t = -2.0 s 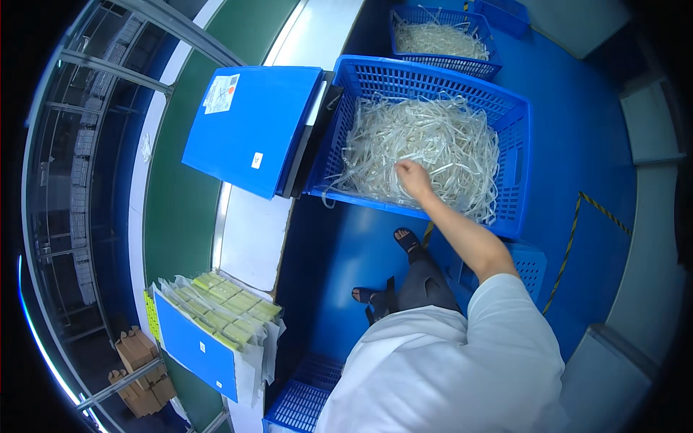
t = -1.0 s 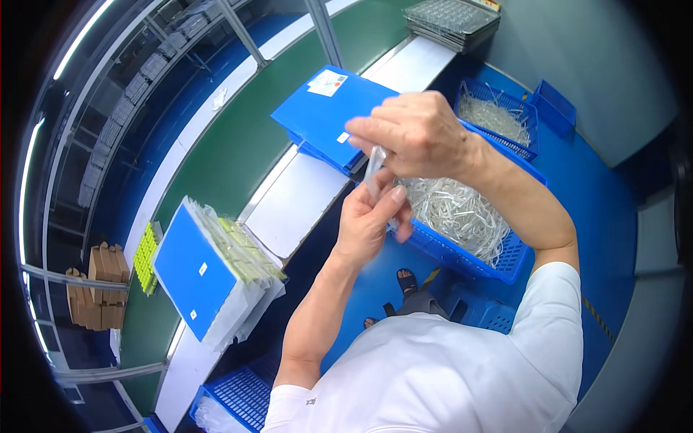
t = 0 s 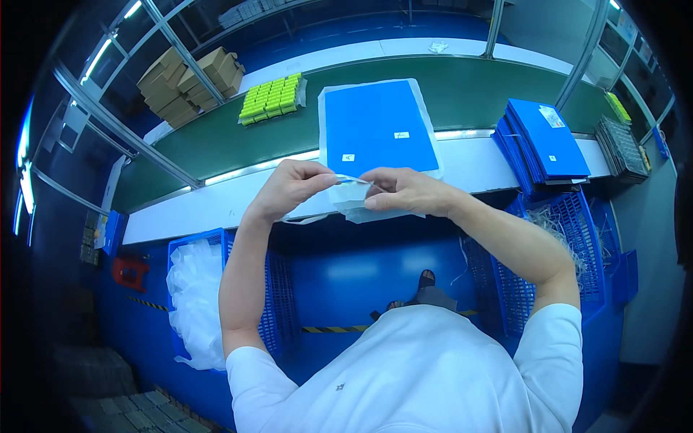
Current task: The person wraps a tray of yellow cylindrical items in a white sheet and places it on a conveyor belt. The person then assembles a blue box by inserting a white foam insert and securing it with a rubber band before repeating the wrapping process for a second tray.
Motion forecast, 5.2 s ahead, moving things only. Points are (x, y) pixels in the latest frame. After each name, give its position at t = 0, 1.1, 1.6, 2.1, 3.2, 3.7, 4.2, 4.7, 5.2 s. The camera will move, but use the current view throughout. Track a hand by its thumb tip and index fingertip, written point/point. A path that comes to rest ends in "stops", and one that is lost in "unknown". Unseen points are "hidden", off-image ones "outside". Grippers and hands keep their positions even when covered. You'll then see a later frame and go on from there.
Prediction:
white plastic tying strap: (346, 180) (397, 193) (428, 197) (396, 164) (387, 131) (382, 120) (386, 140) (376, 167) (399, 172)
stack of wrapped trays with blue cover: (377, 132) (373, 179) (425, 187) (396, 153) (394, 154) (394, 154) (389, 153) (390, 181) (409, 178)
left hand: (332, 176)/(335, 181) (328, 149)/(336, 160) (373, 169)/(370, 187) (384, 183)/(376, 198) (385, 141)/(383, 147) (350, 114)/(344, 126) (341, 123)/(345, 133) (361, 133)/(370, 142) (377, 193)/(369, 206)
right hand: (382, 200)/(379, 181) (434, 209)/(435, 221) (413, 241)/(411, 247) (368, 224)/(368, 229) (385, 124)/(384, 122) (386, 122)/(390, 121) (449, 150)/(448, 162) (427, 218)/(423, 223) (407, 223)/(403, 227)

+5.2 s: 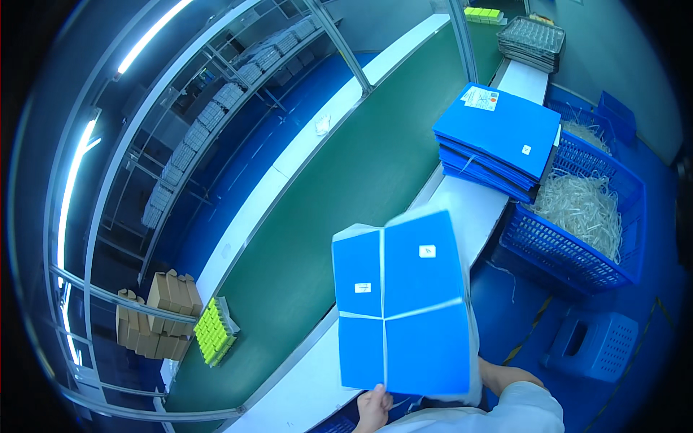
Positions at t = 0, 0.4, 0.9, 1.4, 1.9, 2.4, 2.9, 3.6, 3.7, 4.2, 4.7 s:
white plastic tying strap: (383, 318) (395, 262) (373, 282) (373, 279) (370, 282) (366, 280) (360, 287) (356, 288) stops
stack of wrapped trays with blue cover: (398, 309) (412, 262) (390, 273) (377, 277) stops
left hand: (380, 381)/(384, 397) (397, 335)/(402, 344) (374, 350)/(380, 346) (367, 347)/(364, 341) (362, 343)/(368, 345) (347, 352)/(354, 344) (338, 341)/(344, 341) (333, 334)/(332, 325) (332, 331)/(334, 323) (327, 327)/(337, 326) (327, 334)/(321, 326)
right hand: (433, 340)/(433, 345) (417, 354)/(421, 351) (365, 350)/(358, 350) (355, 357)/(350, 358) (356, 361)/(353, 362) (360, 361)/(358, 362) (340, 338)/(336, 338) (335, 327)/(333, 325) (331, 325)/(327, 323) (317, 312)/(324, 316) (331, 325)/(319, 319)

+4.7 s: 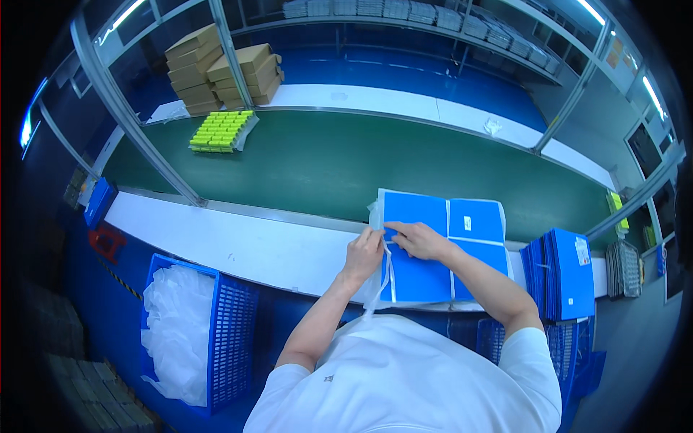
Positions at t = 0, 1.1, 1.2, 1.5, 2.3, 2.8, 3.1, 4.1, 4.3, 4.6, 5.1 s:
white plastic tying strap: (448, 238) (435, 228) (440, 229) (447, 230) (375, 420) outside outside outside outside outside outside
stack of wrapped trays with blue cover: (444, 247) (417, 241) (421, 241) (438, 241) (374, 429) outside outside outside outside outside outside
left hand: (377, 240)/(383, 232) (324, 252)/(329, 262) (323, 246)/(326, 257) (379, 210)/(383, 224) (335, 329)/(331, 326) (332, 334)/(329, 325) (317, 367)/(314, 360) (302, 379)/(302, 374) (327, 390)/(322, 384) (320, 388)/(316, 382) (321, 386)/(317, 381)
right hand: (396, 240)/(388, 225) (413, 232)/(426, 223) (420, 238)/(436, 231) (433, 223)/(446, 225) (383, 419)/(374, 415) (359, 432)/outside outside outside (360, 432)/outside (353, 430)/(353, 432) outside

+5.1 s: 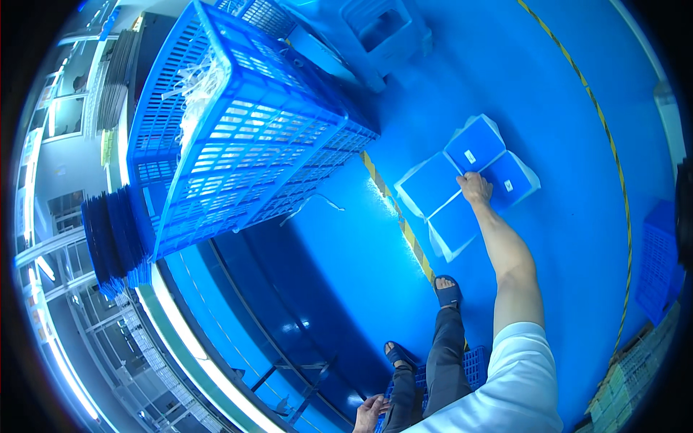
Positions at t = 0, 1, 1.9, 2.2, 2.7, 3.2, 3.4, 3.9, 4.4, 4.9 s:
clear tray of yellow cylinders: outside outside outside outside outside (308, 425) (290, 417) (297, 416) (338, 430) (303, 418)
left hand: (381, 399)/(385, 395) outside outside outside outside outside outside outside outside outside
right hand: (458, 180)/(463, 183) outside outside outside outside outside (250, 430)/(252, 428) (236, 410)/(240, 405) outside/(282, 432) (269, 420)/(275, 413)

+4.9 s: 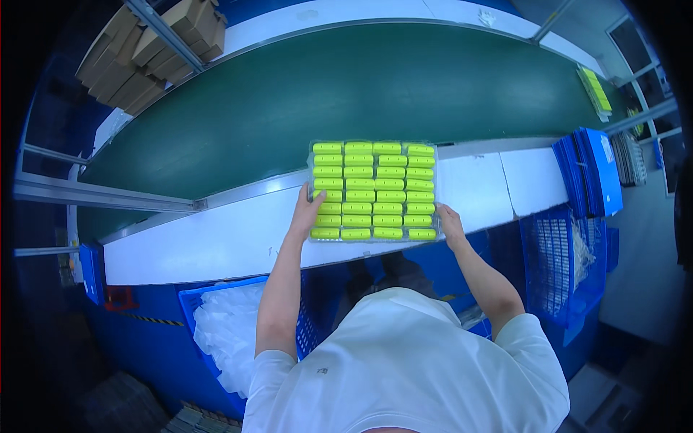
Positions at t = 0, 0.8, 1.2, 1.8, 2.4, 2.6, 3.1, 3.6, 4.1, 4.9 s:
clear tray of yellow cylinders: (374, 191) (381, 183) (395, 192) stops
translucent white wrapping sheet: hidden hidden hidden hidden hidden hidden (227, 323) (236, 320) (243, 318) (264, 315)
left hand: (321, 199)/(307, 187) (337, 234)/(318, 220) (351, 239)/(331, 222) (349, 240)/(338, 232) (318, 289)/(300, 279) (252, 321)/(242, 322) (218, 322)/(221, 323) (243, 347)/(239, 347) (263, 352)/(258, 352) (218, 343)/(234, 330)
right hand: (438, 206)/(433, 204) (433, 218)/(438, 212) (444, 230)/(446, 224) (446, 221)/(446, 218) (444, 259)/(458, 242) (403, 297)/(408, 284) (252, 316)/(247, 295) (271, 303)/(268, 288) (251, 308)/(253, 298) (294, 296)/(274, 281)

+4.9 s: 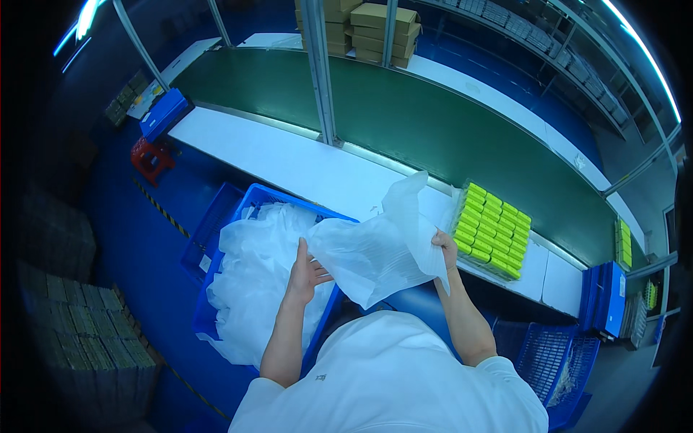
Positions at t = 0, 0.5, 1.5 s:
translucent white wrapping sheet: (381, 247) (475, 241) (487, 238)
left hand: (304, 243)/(323, 247) (441, 220)/(440, 214) (446, 204)/(439, 198)
right hand: (436, 239)/(417, 223) (495, 285)/(506, 267) (528, 241)/(527, 247)

